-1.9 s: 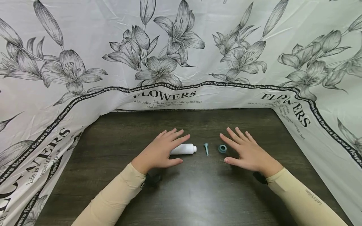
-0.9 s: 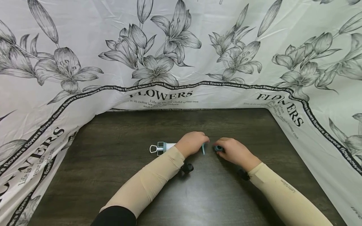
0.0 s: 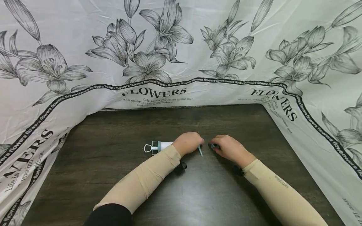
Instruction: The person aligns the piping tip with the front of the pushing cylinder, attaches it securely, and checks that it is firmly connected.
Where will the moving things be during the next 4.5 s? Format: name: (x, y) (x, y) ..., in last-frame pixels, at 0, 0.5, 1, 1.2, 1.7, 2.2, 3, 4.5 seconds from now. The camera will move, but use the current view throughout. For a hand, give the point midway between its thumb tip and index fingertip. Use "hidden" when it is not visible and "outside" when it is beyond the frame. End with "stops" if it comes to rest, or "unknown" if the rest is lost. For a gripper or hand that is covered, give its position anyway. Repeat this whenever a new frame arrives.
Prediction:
slender teal piping tip: (200, 150) (202, 149) (205, 139) (205, 138) (205, 139) (206, 139) (213, 141) (216, 140)
teal coupler ring: (214, 146) (214, 146) (215, 140) (214, 137) (214, 136) (211, 138) (209, 140) (212, 139)
left hand: (199, 147) (198, 148) (201, 141) (202, 140) (202, 140) (203, 140) (204, 142) (207, 142)
right hand: (211, 147) (210, 147) (212, 140) (212, 138) (212, 138) (208, 140) stops

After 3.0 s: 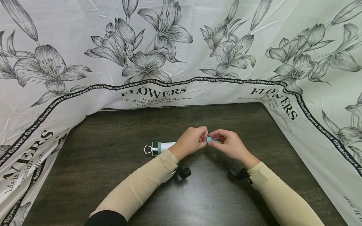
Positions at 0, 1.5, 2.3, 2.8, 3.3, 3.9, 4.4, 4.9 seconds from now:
white piping cylinder with plunger: (168, 147) (168, 147) (168, 147) (168, 147) (169, 148) (169, 147) (174, 143) (180, 143)
left hand: (204, 141) (207, 141) (198, 137) (174, 143) (163, 147) (164, 149) (167, 145) (173, 145)

